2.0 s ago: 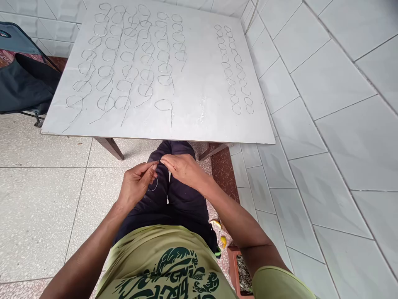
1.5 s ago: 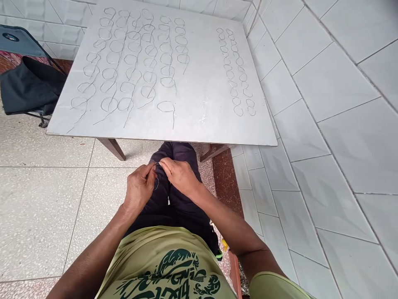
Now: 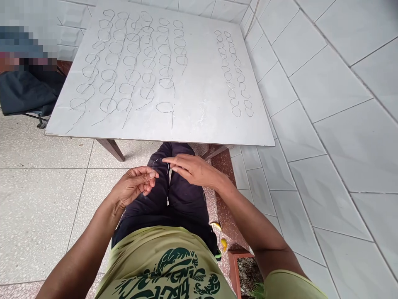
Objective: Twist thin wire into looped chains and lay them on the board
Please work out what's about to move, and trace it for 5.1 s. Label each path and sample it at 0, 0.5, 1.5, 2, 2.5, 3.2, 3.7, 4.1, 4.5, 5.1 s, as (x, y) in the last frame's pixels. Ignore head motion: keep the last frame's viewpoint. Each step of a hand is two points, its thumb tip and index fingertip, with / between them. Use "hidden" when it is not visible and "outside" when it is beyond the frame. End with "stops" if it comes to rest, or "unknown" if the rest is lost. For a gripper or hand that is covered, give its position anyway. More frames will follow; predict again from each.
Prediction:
thin looped wire: (159, 167) (160, 168) (162, 170) (164, 172) (166, 172) (164, 172) (164, 172) (164, 171) (163, 170) (164, 168)
left hand: (156, 175)/(158, 176) (157, 176)/(159, 177) (160, 175)/(162, 177) (160, 178)/(160, 178) (166, 178)/(164, 176) (164, 175)/(163, 176) (153, 165)/(162, 177) (156, 171)/(161, 179) (157, 171)/(159, 181) (155, 167)/(161, 178)
right hand: (176, 169)/(164, 162) (175, 176)/(169, 175) (177, 173)/(163, 166) (178, 176)/(175, 178) (174, 175)/(175, 179) (168, 177)/(170, 176) (169, 173)/(168, 176) (169, 169)/(168, 174) (166, 169)/(165, 172) (173, 161)/(171, 158)

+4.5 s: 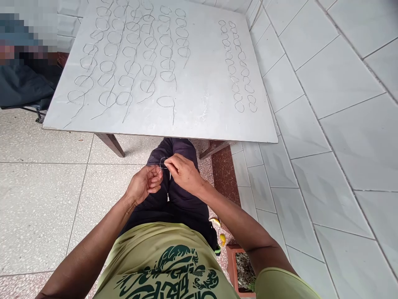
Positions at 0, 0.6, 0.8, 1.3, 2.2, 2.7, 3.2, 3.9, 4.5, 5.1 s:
thin looped wire: (163, 166) (165, 163) (162, 160) (167, 155) (234, 121) (261, 121) (258, 120) stops
thin looped wire: (167, 103) (167, 103) (167, 103) (167, 103) (167, 103) (167, 103) (167, 103) (167, 103) (171, 123) (166, 155)
left hand: (157, 167)/(159, 177) (156, 163)/(162, 174) (153, 160)/(160, 168) (159, 160)/(167, 165) (154, 170)/(150, 171) (155, 170)/(151, 170) (155, 170)/(151, 170) (153, 171)/(152, 173) (152, 172)/(152, 175) (161, 157)/(153, 140)
right hand: (167, 164)/(165, 168) (174, 157)/(172, 154) (173, 157)/(171, 163) (165, 167)/(166, 177) (235, 126)/(236, 132) (261, 128)/(267, 130) (261, 125)/(266, 129) (183, 119)/(170, 107) (184, 143)/(174, 133) (175, 156)/(166, 149)

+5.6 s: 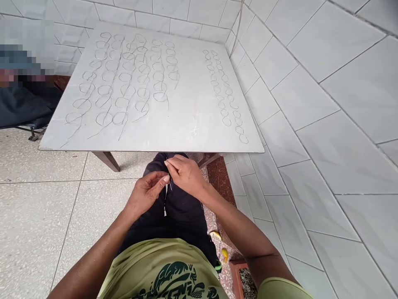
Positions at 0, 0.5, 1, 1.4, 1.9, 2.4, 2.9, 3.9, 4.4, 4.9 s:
thin looped wire: (168, 177) (165, 176) (162, 180) (161, 181) (163, 191) (164, 187) (168, 186) (168, 186) (168, 185) (158, 182)
left hand: (169, 178)/(170, 177) (165, 174)/(165, 176) (162, 175)/(164, 172) (162, 176)/(164, 175) (167, 188)/(169, 189) (168, 194)/(169, 194) (168, 197)/(163, 198) (166, 196)/(161, 198) (167, 194)/(166, 196) (161, 180)/(162, 180)
right hand: (167, 164)/(170, 173) (168, 168)/(171, 174) (166, 175)/(166, 185) (165, 179)/(168, 190) (165, 180)/(157, 179) (165, 187)/(166, 181) (168, 178)/(168, 177) (166, 176)/(164, 174) (175, 167)/(165, 171) (162, 185)/(163, 196)

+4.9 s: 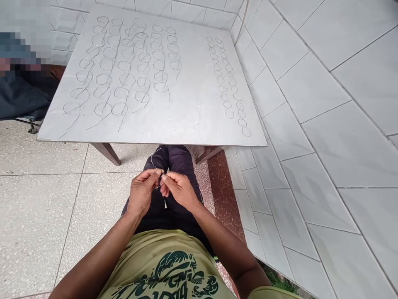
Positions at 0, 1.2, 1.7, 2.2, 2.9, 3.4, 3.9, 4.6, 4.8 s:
thin looped wire: (158, 174) (159, 174) (161, 175) (160, 176) (159, 175) (162, 172) (161, 175) (159, 187) (158, 187)
left hand: (162, 172)/(163, 172) (150, 170)/(153, 168) (149, 173)/(151, 174) (148, 174)/(150, 175) (145, 171)/(146, 171) (157, 176)/(157, 173) (159, 177)/(159, 174) (162, 187)/(161, 192) (161, 187)/(159, 192)
right hand: (163, 177)/(163, 187) (166, 176)/(165, 176) (168, 173)/(166, 175) (167, 173)/(165, 176) (166, 172)/(162, 172) (172, 171)/(167, 167) (167, 180)/(160, 171) (163, 171)/(154, 163) (162, 173)/(155, 170)

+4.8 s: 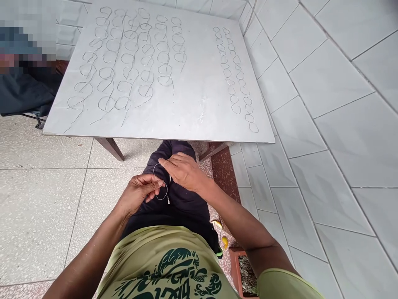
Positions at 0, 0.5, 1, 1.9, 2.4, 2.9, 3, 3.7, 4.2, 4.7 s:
thin looped wire: (160, 183) (162, 188) (161, 187) (161, 186) (160, 174) (158, 174) (158, 174) (158, 174) (160, 177) (160, 186)
left hand: (163, 183)/(162, 188) (167, 188)/(165, 192) (165, 183)/(163, 188) (166, 183)/(164, 189) (161, 172)/(162, 175) (160, 173)/(163, 176) (161, 174)/(163, 176) (158, 177)/(159, 175) (161, 179)/(162, 178) (165, 185)/(165, 185)
right hand: (165, 168)/(158, 165) (167, 173)/(162, 168) (168, 175)/(163, 177) (168, 175)/(168, 179) (166, 173)/(169, 179) (166, 182)/(173, 187) (167, 183)/(174, 187) (166, 181)/(171, 186) (165, 186)/(172, 190) (162, 169)/(162, 174)

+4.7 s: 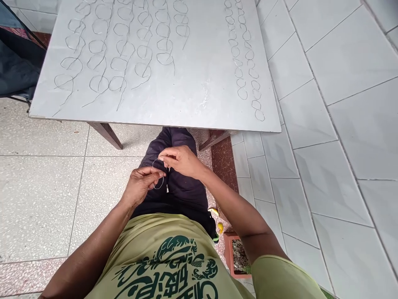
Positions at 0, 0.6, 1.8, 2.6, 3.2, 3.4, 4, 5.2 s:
right hand: (161, 158)/(161, 163) (165, 160)/(164, 163) (167, 162)/(162, 160) (167, 168)/(161, 165) (173, 172)/(172, 174) (172, 173)/(173, 175) (171, 174)/(168, 169) (168, 165)/(166, 173)

